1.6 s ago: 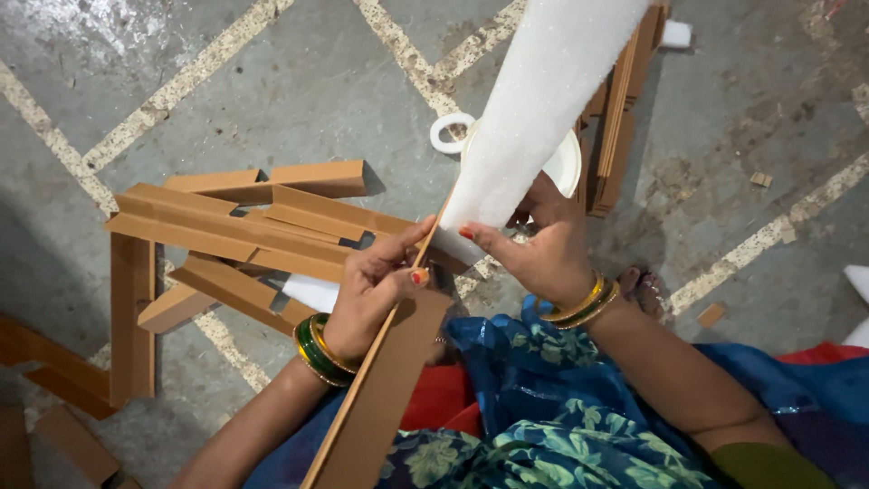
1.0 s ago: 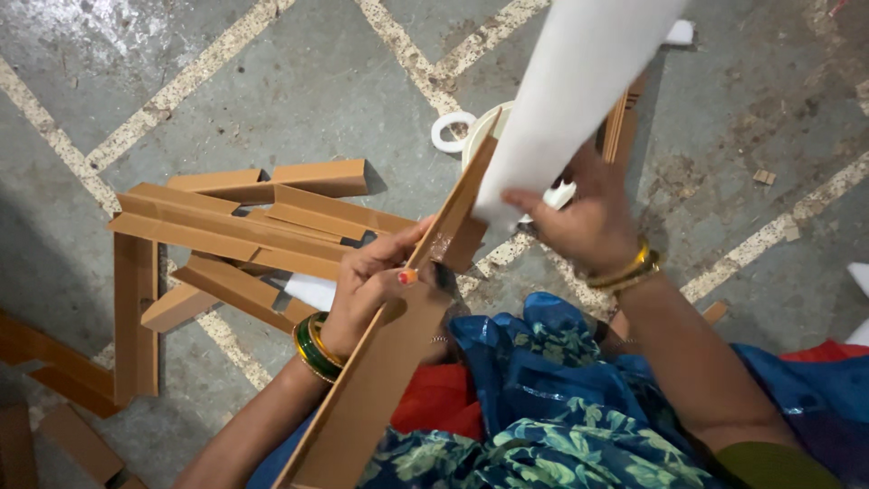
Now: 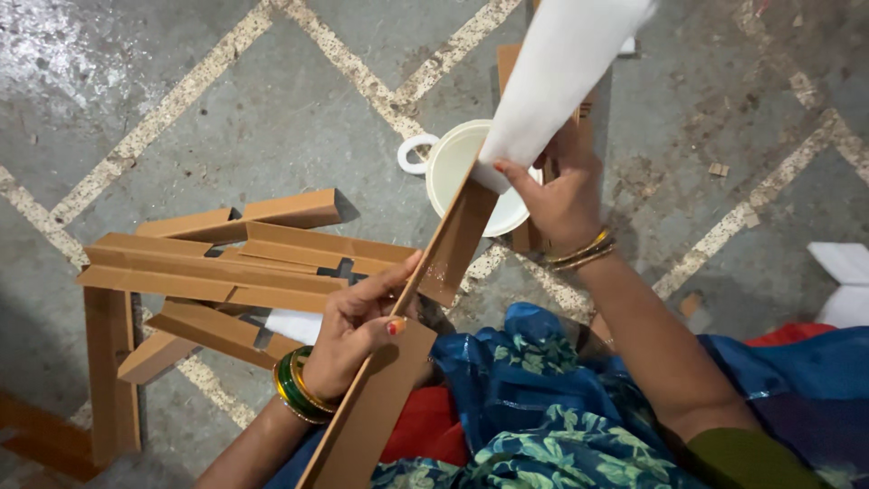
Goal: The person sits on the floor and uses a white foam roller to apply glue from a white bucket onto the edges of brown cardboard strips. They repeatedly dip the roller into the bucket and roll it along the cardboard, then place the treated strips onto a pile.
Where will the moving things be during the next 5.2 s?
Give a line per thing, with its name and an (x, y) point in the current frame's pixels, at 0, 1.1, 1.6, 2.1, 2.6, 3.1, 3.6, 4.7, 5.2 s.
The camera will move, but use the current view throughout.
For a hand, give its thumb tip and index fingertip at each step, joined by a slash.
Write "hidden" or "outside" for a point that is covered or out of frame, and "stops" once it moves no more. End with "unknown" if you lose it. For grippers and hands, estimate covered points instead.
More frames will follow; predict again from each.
notched brown cardboard angle strip: (407, 323) (394, 318) (374, 298) (383, 301) (390, 293) (389, 289) (393, 308) (415, 285) (299, 214)
long white foam applicator: (554, 68) (502, 115) (626, 101) (567, 212) (567, 203) (560, 255) (615, 172) (653, 122) (496, 125)
left hand: (396, 325)/(415, 259) (394, 307)/(409, 250) (352, 286)/(385, 248) (363, 278)/(399, 238) (375, 303)/(394, 229) (361, 299)/(387, 228) (373, 325)/(406, 248) (400, 342)/(404, 252) (350, 287)/(332, 227)
right hand: (495, 163)/(527, 114) (451, 238)/(466, 175) (506, 200)/(523, 159) (463, 231)/(467, 196) (470, 222)/(467, 203) (445, 266)/(452, 232) (507, 165)/(521, 144) (550, 129)/(562, 111) (478, 192)/(491, 165)

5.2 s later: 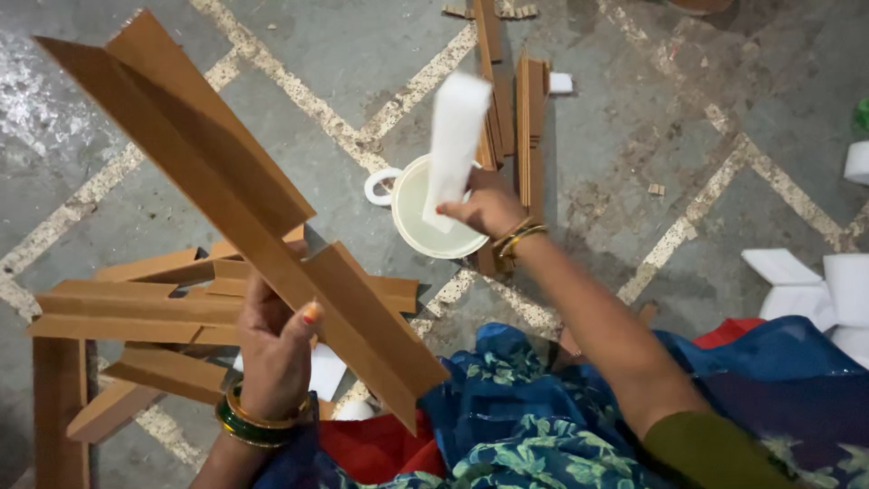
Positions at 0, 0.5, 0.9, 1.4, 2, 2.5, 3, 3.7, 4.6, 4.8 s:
notched brown cardboard angle strip: (265, 234) (224, 233) (186, 253) (203, 222) (197, 245) (223, 313) (232, 325) (243, 326) (204, 325) (188, 322)
long white foam applicator: (454, 149) (442, 146) (481, 152) (499, 342) (477, 358) (483, 351) (478, 360) (483, 357) (501, 323) (526, 279)
left hand: (315, 301)/(298, 246) (281, 290)/(249, 235) (294, 291)/(223, 247) (314, 276)/(259, 231) (313, 292)/(264, 258) (333, 324)/(327, 308) (346, 331)/(317, 250) (347, 337)/(318, 242) (291, 326)/(261, 247) (262, 336)/(227, 255)
right hand: (441, 211)/(451, 186) (437, 212)/(447, 188) (458, 204)/(452, 186) (397, 305)/(391, 273) (400, 298)/(405, 271) (409, 313)/(412, 262) (411, 320)/(409, 276) (406, 319)/(410, 273) (425, 279)/(417, 252) (438, 240)/(427, 227)

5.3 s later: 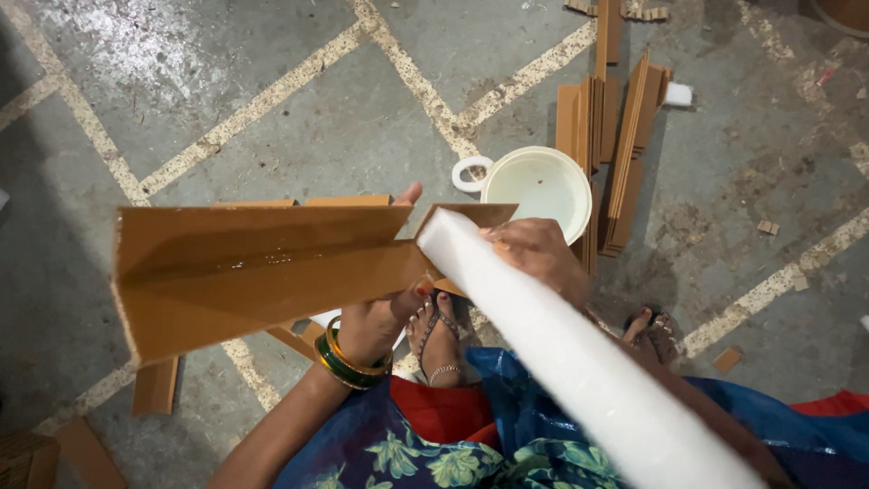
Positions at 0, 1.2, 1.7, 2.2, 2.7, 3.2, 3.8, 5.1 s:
notched brown cardboard angle strip: (339, 255) (305, 227) (324, 245) (318, 259) (323, 252) (371, 253) (374, 249) (408, 296)
long white foam applicator: (563, 346) (611, 277) (618, 337) (607, 331) (582, 147) (590, 141) (609, 180) (594, 182)
left hand: (424, 292)/(405, 201) (323, 249)/(363, 194) (379, 262)/(360, 196) (373, 284)/(376, 217) (402, 270)/(381, 209) (430, 282)/(413, 212) (424, 279)/(395, 198) (440, 366)/(429, 265)
right hand: (483, 295)/(481, 252) (546, 234)/(558, 214) (504, 260)/(504, 229) (536, 250)/(540, 236) (537, 210)/(553, 183) (559, 212)/(575, 183) (588, 247)/(592, 219) (520, 244)/(533, 202)

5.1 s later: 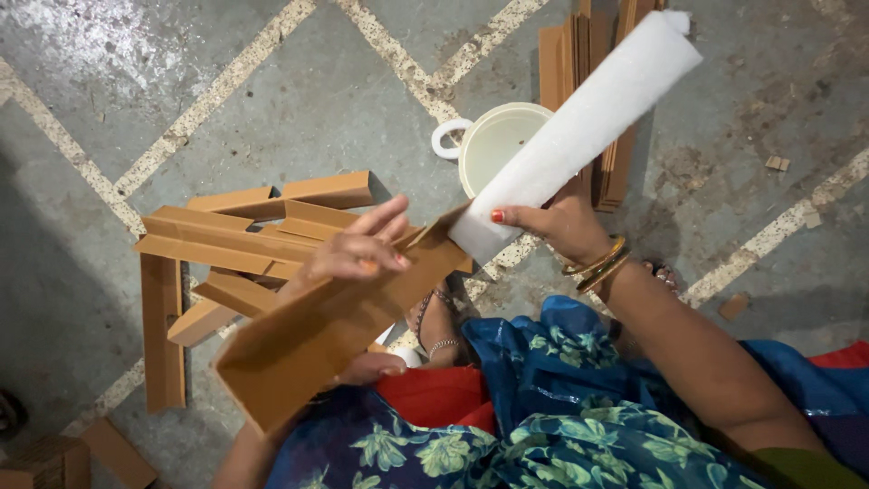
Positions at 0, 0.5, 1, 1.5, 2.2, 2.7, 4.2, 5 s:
notched brown cardboard angle strip: (360, 299) (368, 297) (379, 304) (387, 265) (380, 274) (375, 283) (363, 288) (352, 268)
long white foam applicator: (573, 136) (566, 124) (563, 132) (543, 158) (617, 108) (573, 113) (564, 123) (556, 106)
left hand: (408, 368)/(378, 263) (416, 351)/(383, 268) (428, 355)/(398, 271) (422, 307)/(385, 235) (408, 333)/(374, 249) (410, 348)/(379, 272) (410, 337)/(373, 269) (371, 309)/(364, 304)
right hand: (499, 215)/(510, 166) (493, 206)/(497, 171) (489, 220)/(497, 193) (524, 235)/(521, 213) (539, 190)/(546, 153) (505, 197)/(510, 172) (490, 211)/(499, 182) (498, 192)/(508, 160)

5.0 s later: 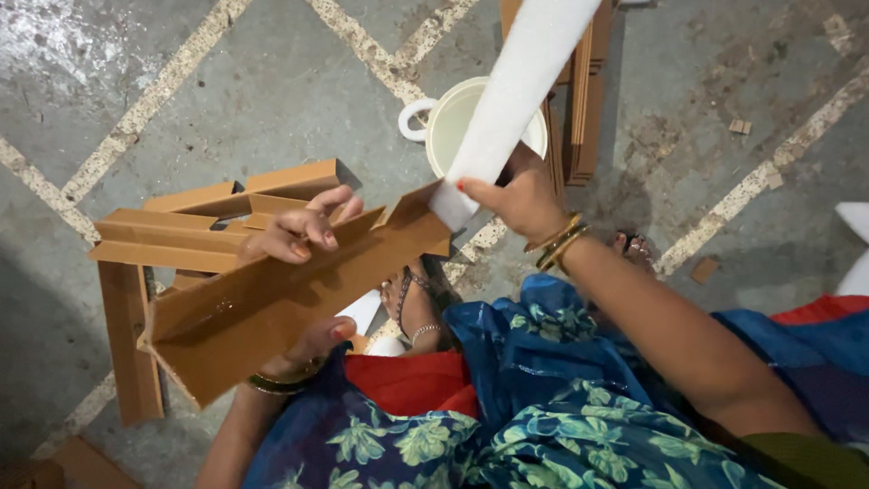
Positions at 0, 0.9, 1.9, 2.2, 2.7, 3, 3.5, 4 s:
notched brown cardboard angle strip: (319, 274) (312, 270) (312, 254) (317, 262) (328, 301) (315, 298) (321, 307) (303, 281)
long white foam applicator: (513, 92) (554, 94) (523, 182) (533, 211) (574, 146) (567, 127) (549, 143) (562, 129)
left hand: (343, 315)/(334, 310) (321, 324)/(263, 275) (252, 305)/(218, 264) (252, 305)/(218, 262) (288, 340)/(253, 281) (287, 352)/(248, 292) (346, 350)/(282, 293) (310, 309)/(223, 212)
right hand: (463, 184)/(470, 151) (518, 192)/(528, 160) (469, 181)/(470, 163) (468, 184)/(475, 159) (523, 165)/(538, 139) (523, 167)/(539, 135) (520, 175)/(532, 143) (540, 161)/(554, 129)

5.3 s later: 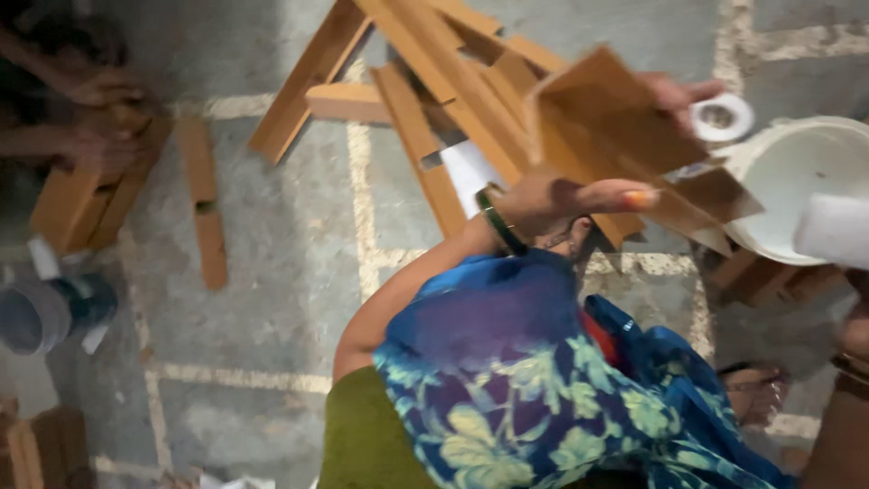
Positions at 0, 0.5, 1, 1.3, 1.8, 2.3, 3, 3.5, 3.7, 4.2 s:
notched brown cardboard angle strip: (645, 156) (690, 131) (690, 161) (667, 186) (668, 189) (639, 210) (634, 223) (622, 241) (625, 233) (614, 177)
long white foam applicator: hidden hidden (849, 273) outside outside outside outside outside outside outside
left hand: (626, 203)/(632, 186) (697, 195)/(716, 129) (667, 198)/(707, 149) (633, 221)/(677, 155) (602, 235)/(623, 148) (587, 260)/(622, 180) (598, 250)/(618, 196) (632, 248)/(632, 222) (618, 225)/(608, 216) (515, 159)/(533, 79)

